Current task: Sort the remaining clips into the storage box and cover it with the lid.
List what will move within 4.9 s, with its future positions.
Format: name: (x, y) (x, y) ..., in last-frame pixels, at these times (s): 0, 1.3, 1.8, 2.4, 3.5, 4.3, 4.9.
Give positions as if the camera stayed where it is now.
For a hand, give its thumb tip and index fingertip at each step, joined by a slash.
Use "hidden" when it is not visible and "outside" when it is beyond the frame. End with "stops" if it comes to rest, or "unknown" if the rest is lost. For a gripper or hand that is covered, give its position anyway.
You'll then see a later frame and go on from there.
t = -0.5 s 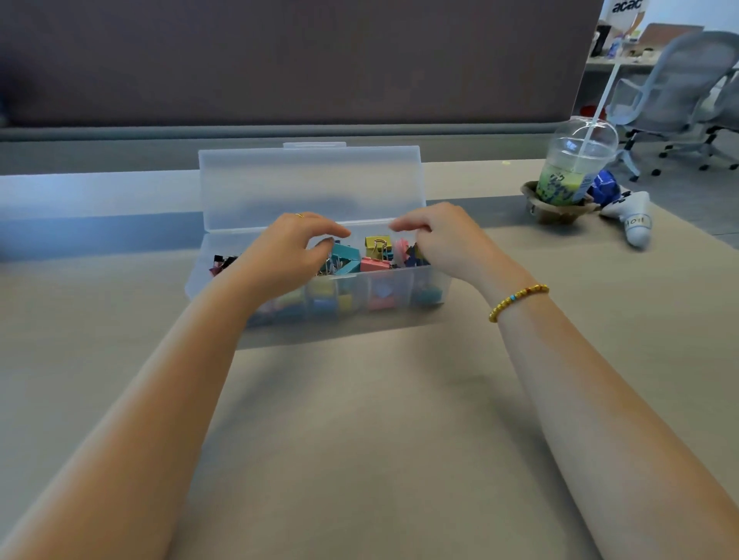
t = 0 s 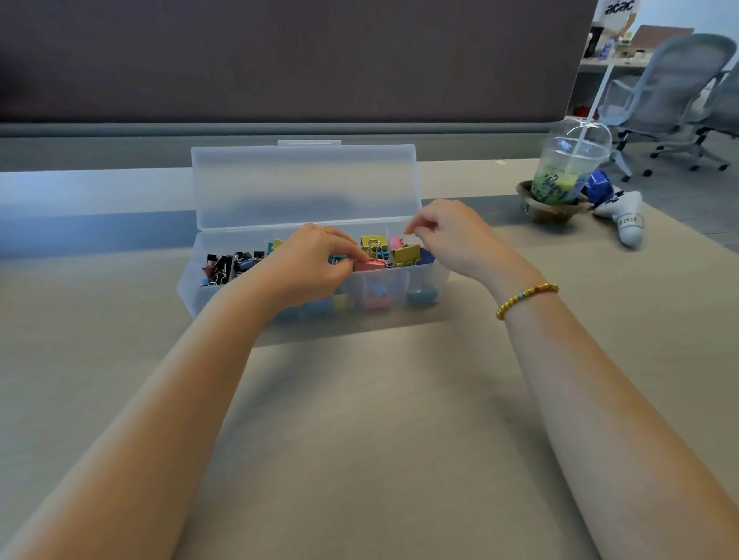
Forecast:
clear plastic storage box with hinged lid: (312, 261) (312, 261) (312, 261) (312, 261) (312, 261) (315, 281) (319, 282)
yellow binder clip: (405, 254) hidden hidden (417, 193) (417, 257) (417, 257) hidden
left hand: (352, 250)/(369, 252) (330, 244)/(357, 242) (348, 255)/(377, 253) (359, 253)/(375, 246) (214, 182)/(212, 156) (169, 188)/(207, 228) (249, 238)/(244, 213)
right hand: (412, 224)/(401, 233) (375, 239)/(387, 244) (376, 240)/(398, 258) (420, 192)/(411, 187) (407, 215)/(418, 180) (457, 176)/(417, 214) (418, 232)/(413, 223)

